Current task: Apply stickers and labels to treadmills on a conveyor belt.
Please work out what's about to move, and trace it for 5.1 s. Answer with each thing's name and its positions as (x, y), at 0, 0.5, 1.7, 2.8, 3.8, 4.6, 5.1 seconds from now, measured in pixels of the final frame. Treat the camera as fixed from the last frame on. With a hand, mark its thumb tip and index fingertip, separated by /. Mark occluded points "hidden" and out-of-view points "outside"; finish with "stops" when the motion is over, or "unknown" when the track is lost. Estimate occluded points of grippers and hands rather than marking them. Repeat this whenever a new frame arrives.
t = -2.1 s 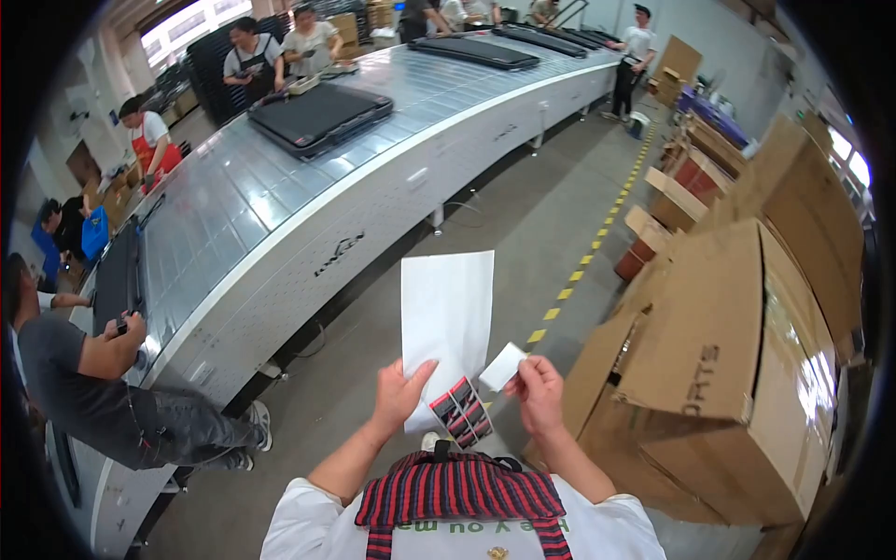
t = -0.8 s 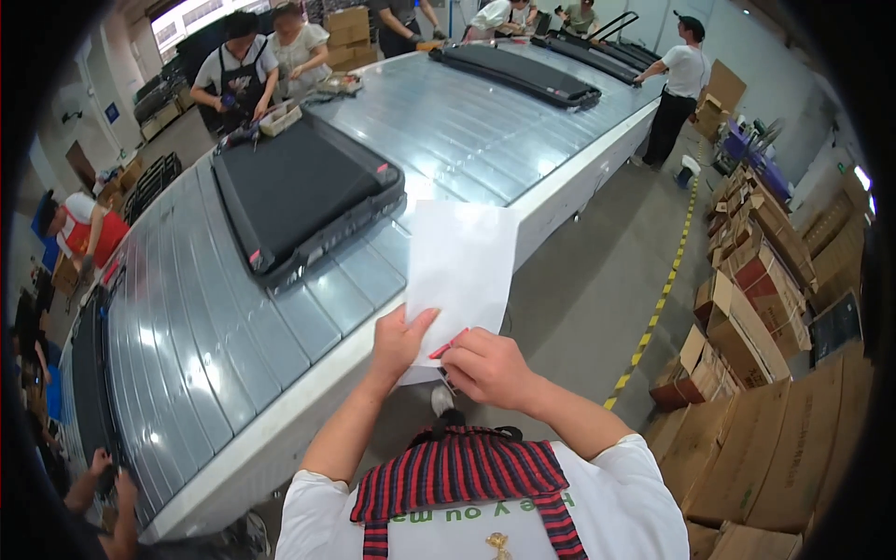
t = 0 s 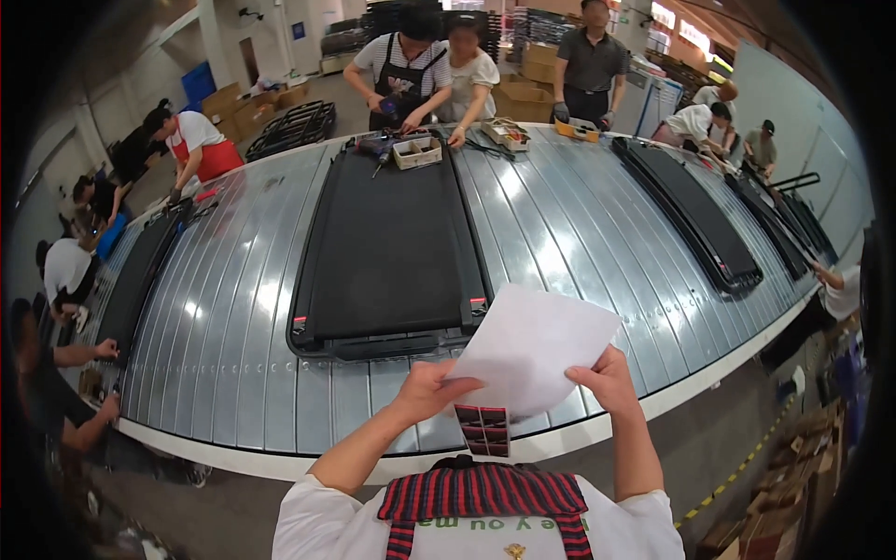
white sticker backing sheets with warning label strip: (525, 357) (537, 320) (477, 362) (378, 386) (439, 312) stops
red and black warning sticker: hidden hidden (481, 252) (493, 278) (460, 270) stops
left hand: (479, 387)/(478, 370) (495, 307)/(485, 302) (462, 353)/(473, 337) (382, 374)/(380, 374) (440, 297)/(443, 292) stops
right hand: (570, 368)/(571, 341) (575, 313)/(568, 296) (500, 344)/(498, 269) (501, 286)/(502, 290) (467, 274)/(470, 276) stops

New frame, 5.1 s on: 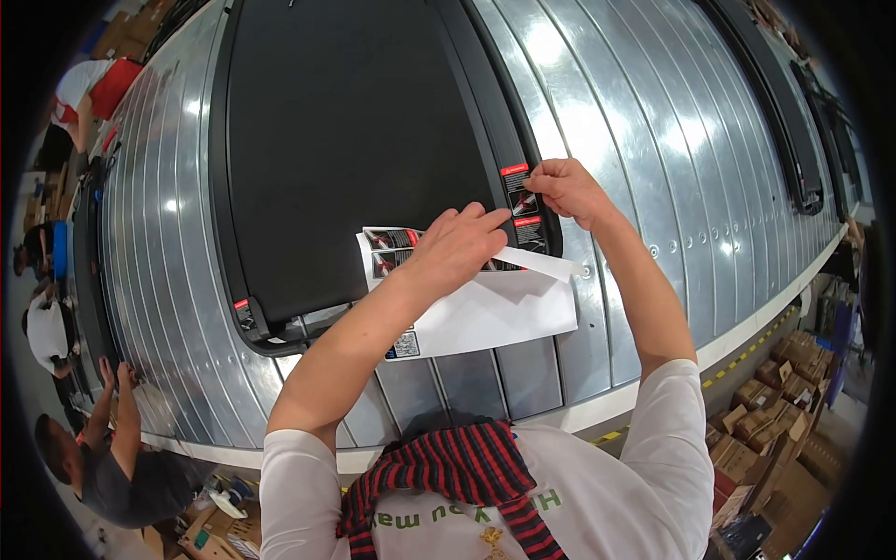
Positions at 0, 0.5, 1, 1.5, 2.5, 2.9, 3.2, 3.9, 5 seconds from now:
white sticker backing sheets with warning label strip: (476, 301) (471, 303) (462, 300) (238, 415) (111, 498) (123, 516) (133, 539) (102, 514) (139, 513)
red and black warning sticker: (519, 189) (519, 187) (519, 176) (516, 209) (505, 308) stops
left hand: (482, 254)/(485, 250) (485, 254)/(486, 249) (483, 246)/(487, 236) (197, 424)/(212, 395) (136, 519)/(131, 504) (155, 554)/(150, 541) outside (163, 559)/(155, 540) (180, 532)/(182, 523)
right hand: (528, 182)/(532, 189) (528, 182)/(534, 188) (509, 173)/(549, 142) (488, 338)/(483, 297) (135, 519)/(126, 511) (164, 548)/(163, 544) outside outside (179, 551)/(177, 551)

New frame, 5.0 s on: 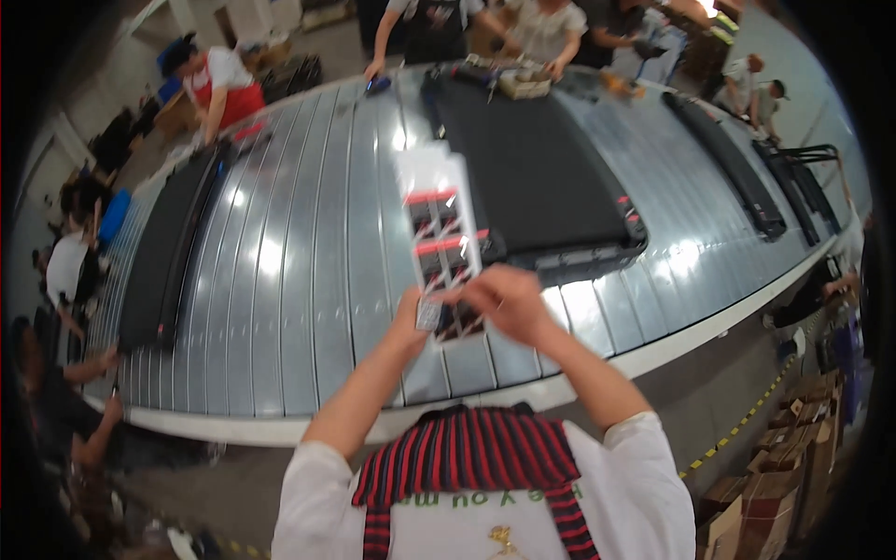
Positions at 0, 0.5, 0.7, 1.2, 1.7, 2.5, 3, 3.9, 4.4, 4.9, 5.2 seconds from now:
white sticker backing sheets with warning label strip: (441, 238) (513, 221) (490, 247) (452, 355) (476, 292) (493, 283) (491, 285) (497, 288) (335, 284) (254, 352) (241, 433)
QR code sticker: (428, 314) (504, 292) (546, 259) (499, 198) (477, 203) (479, 203) (480, 203) (482, 204) (482, 217) (483, 232) (483, 232)
QR code sticker: hidden hidden hidden hidden hidden hidden hidden hidden (393, 333) (331, 357) hidden
left hand: (452, 300)/(458, 293) (510, 292)/(512, 286) (485, 298)/(484, 298) (416, 335)/(415, 336) (443, 270)/(443, 271) (457, 255)/(460, 255) (464, 252)/(465, 253) (467, 256)/(468, 256) (330, 331)/(330, 321) (283, 395)/(281, 382) (278, 452)/(275, 440)
right hand: (470, 294)/(470, 291) (508, 298)/(505, 291) (542, 284)/(543, 280) (509, 220)/(510, 225) (490, 221)/(493, 225) (494, 222)/(496, 226) unknown

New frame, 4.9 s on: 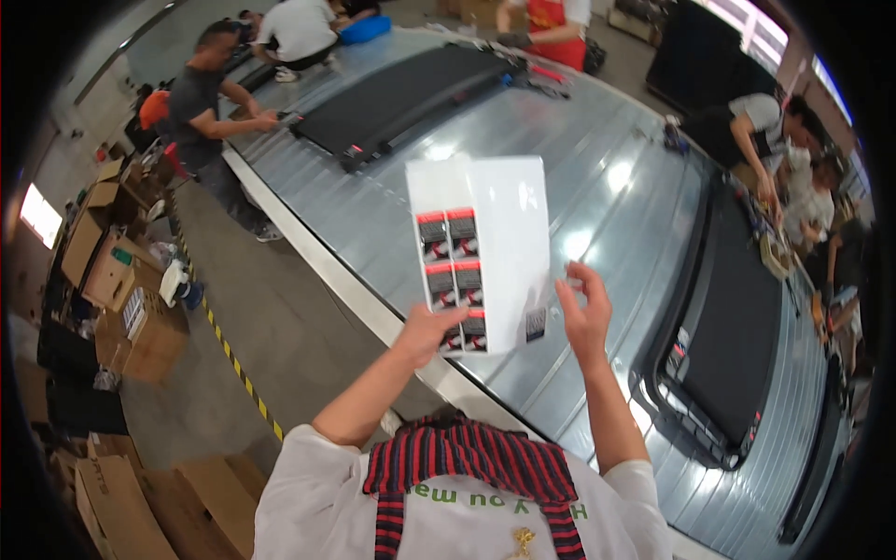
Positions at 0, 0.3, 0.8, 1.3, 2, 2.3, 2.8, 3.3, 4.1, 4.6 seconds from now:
white sticker backing sheets with warning label strip: (479, 256) (387, 294) (274, 279) (271, 214) (334, 150) (334, 143) (356, 155) (330, 167) (353, 143) (347, 136)
left hand: (468, 309)/(472, 298) (403, 339)/(407, 327) (260, 287)/(274, 285) (265, 224)/(274, 227) (326, 158)/(331, 167) (337, 146)/(340, 159) (355, 164)/(354, 179) (333, 172)/(333, 187) (351, 152)/(348, 167) (345, 145)/(347, 152)
right hand: (555, 285)/(568, 264) (400, 313)/(404, 293) (304, 310)/(303, 291) (275, 233)/(279, 226) (326, 166)/(330, 166) (330, 155)/(336, 155) (343, 164)/(346, 167) (322, 173)/(325, 175) (344, 157)/(347, 159) (353, 149)/(352, 154)

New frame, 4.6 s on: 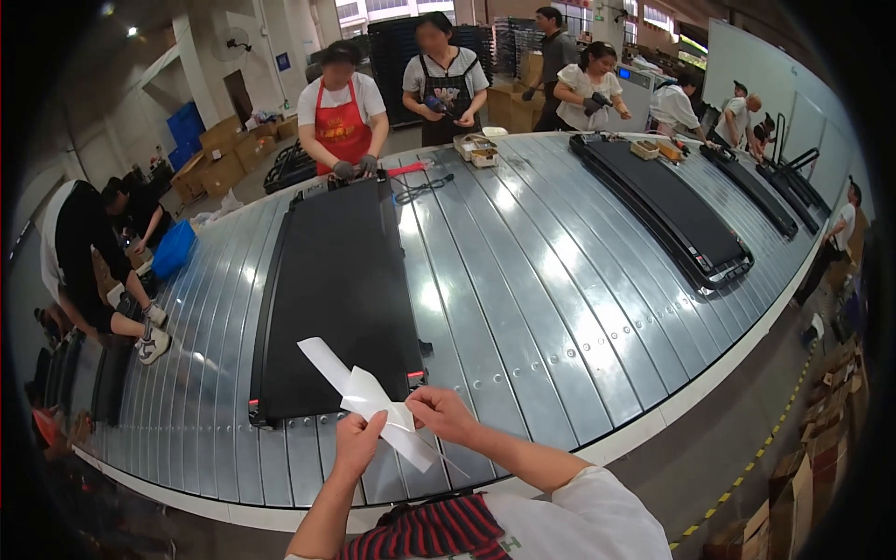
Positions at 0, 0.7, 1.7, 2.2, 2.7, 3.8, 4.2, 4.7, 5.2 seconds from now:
white sticker backing sheets with warning label strip: (367, 402) (359, 388) (406, 404) (428, 419) (446, 420) (451, 395) (464, 388) (475, 365) (457, 359)
red and black warning sticker: (400, 416) (367, 407) (368, 453) (540, 328) (458, 332) (446, 335) (460, 329) (467, 298) (451, 303)
left hand: (381, 413)/(386, 416) (349, 401)/(348, 396) (400, 416)/(398, 410) (396, 418)/(400, 412) (425, 417)/(429, 413) (435, 377)/(439, 375) (449, 369)/(451, 369) (459, 347)/(466, 345) (445, 344)/(451, 342)
right hand: (407, 406)/(405, 412) (400, 397)/(399, 399) (398, 439)/(392, 434) (555, 336)/(557, 334) (470, 338)/(470, 340) (457, 339)/(459, 342) (470, 332)/(472, 335) (480, 308)/(482, 310) (462, 311)/(465, 313)

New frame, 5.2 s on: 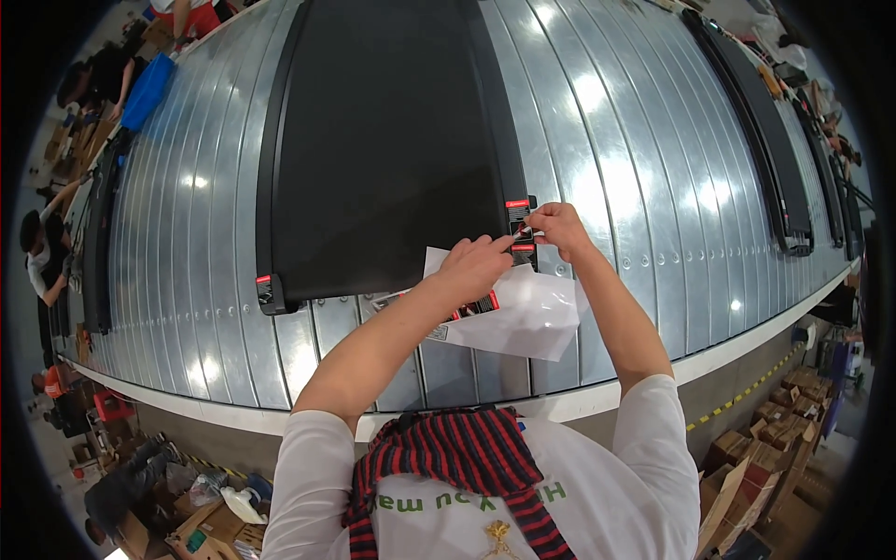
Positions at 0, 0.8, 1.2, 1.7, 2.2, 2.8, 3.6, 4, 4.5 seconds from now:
white sticker backing sheets with warning label strip: (500, 308) (626, 412) (637, 397) (488, 506) (367, 498) (293, 510) (297, 524) (265, 529) (232, 549)
red and black warning sticker: (519, 220) (653, 311) (672, 363) (699, 496) stops
QR code sticker: (438, 333) hidden hidden (547, 543) (512, 540) (453, 530) (437, 544) outside outside
left hand: (487, 276)/(497, 273) (622, 389)/(621, 382) (560, 464)/(558, 442) (430, 530)/(430, 502) (383, 527)/(384, 491) (320, 523)/(319, 482) outside/(366, 530) (329, 553)/(312, 519) outside/(297, 543)
right hand: (526, 219)/(528, 223) (649, 281)/(654, 296) (670, 393)/(655, 351) (540, 517)/(537, 485) (482, 522)/(495, 493) outside (404, 545)/(403, 526) outside outside

